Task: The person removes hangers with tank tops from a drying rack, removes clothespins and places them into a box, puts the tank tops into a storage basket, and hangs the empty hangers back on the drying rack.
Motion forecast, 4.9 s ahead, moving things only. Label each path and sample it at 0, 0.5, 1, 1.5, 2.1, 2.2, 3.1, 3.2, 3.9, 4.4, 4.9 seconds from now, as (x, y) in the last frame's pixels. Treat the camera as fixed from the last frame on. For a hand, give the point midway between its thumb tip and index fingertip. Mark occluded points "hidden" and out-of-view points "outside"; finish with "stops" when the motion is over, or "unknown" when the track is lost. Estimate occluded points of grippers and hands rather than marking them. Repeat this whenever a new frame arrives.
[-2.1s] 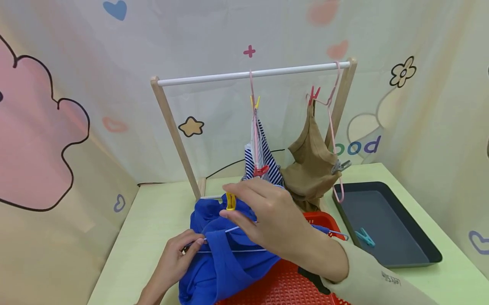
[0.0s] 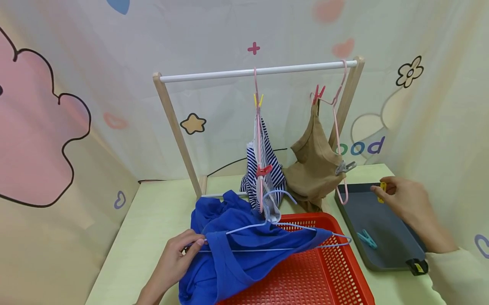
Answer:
yellow clothespin: (382, 192) (368, 202) (365, 225) (365, 223) stops
right hand: (368, 184) (355, 202) (352, 209) (353, 213) (352, 211) (353, 211) (336, 220) (329, 222) (317, 229) (322, 228) (318, 230)

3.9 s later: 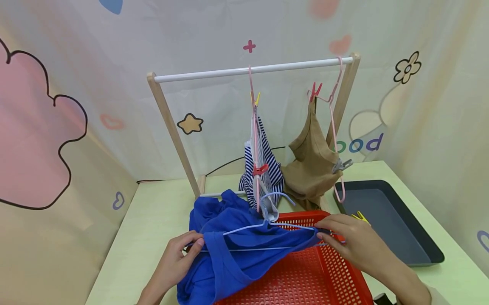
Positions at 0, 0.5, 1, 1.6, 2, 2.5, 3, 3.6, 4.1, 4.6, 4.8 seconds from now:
light blue wire hanger: (266, 224) (266, 224) (265, 224) (259, 223) (256, 223) (257, 224) (244, 221) (255, 221) (266, 225) stops
left hand: (210, 235) (209, 236) (208, 236) (204, 236) (201, 237) (200, 238) (194, 240) (202, 237) (209, 237) stops
right hand: (315, 228) (320, 226) (316, 229) (323, 230) (328, 231) (332, 231) (335, 232) (341, 225) (332, 229) (335, 236) (336, 238)

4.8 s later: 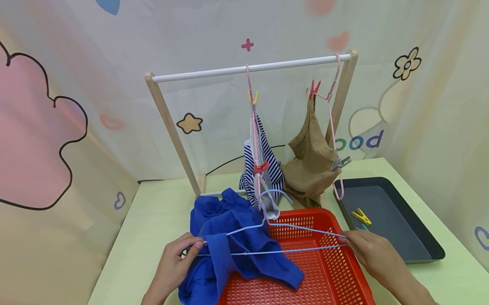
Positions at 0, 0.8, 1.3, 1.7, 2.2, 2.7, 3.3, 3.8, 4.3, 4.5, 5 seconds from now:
light blue wire hanger: (266, 224) (266, 225) (265, 224) (264, 223) (268, 222) (268, 221) (272, 218) (277, 211) stops
left hand: (209, 237) (225, 234) (224, 233) (220, 234) (201, 230) (178, 233) (184, 242) (219, 247) (203, 244) (194, 247) (203, 250)
right hand: (336, 236) (337, 236) (336, 235) (336, 234) (341, 232) (342, 232) (340, 232) (343, 228) stops

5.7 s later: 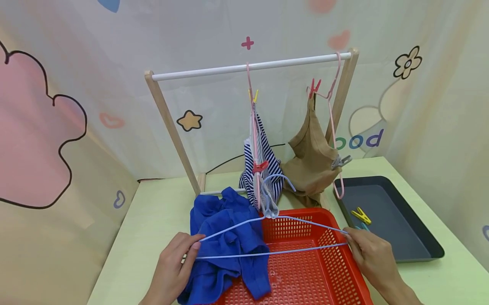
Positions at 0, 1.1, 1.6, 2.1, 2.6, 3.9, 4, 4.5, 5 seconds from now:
light blue wire hanger: (269, 219) (248, 220) (215, 211) (161, 186) (126, 168) (172, 125) (176, 122) (181, 111) (183, 105)
left hand: (208, 234) (190, 240) (168, 238) (146, 233) (132, 229) (164, 192) (167, 188) (175, 176) (181, 166)

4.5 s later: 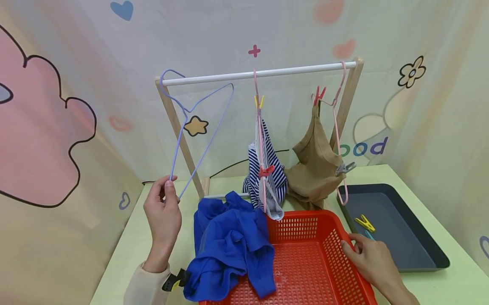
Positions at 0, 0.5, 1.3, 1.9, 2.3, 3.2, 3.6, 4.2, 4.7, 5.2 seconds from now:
light blue wire hanger: (188, 114) (190, 109) (206, 116) (200, 118) stops
left hand: (182, 177) (187, 168) (198, 171) (184, 188) (186, 214) (196, 276) (205, 274) (207, 283) (214, 261) (217, 266)
right hand: (339, 234) (338, 232) (338, 232) (339, 232) (338, 233) (338, 232) (338, 233) (338, 232) (339, 233) (323, 231)

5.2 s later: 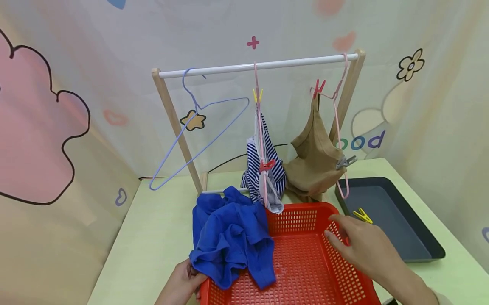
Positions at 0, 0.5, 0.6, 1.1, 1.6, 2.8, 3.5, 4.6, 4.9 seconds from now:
blue tank top: (231, 238) (231, 238) (231, 238) (231, 243) (230, 240) (229, 240) (228, 243) (246, 260) (248, 257)
right hand: (323, 225) (264, 241) (251, 237) (216, 211) (218, 209) (220, 206) (251, 225) (238, 230) (227, 207)

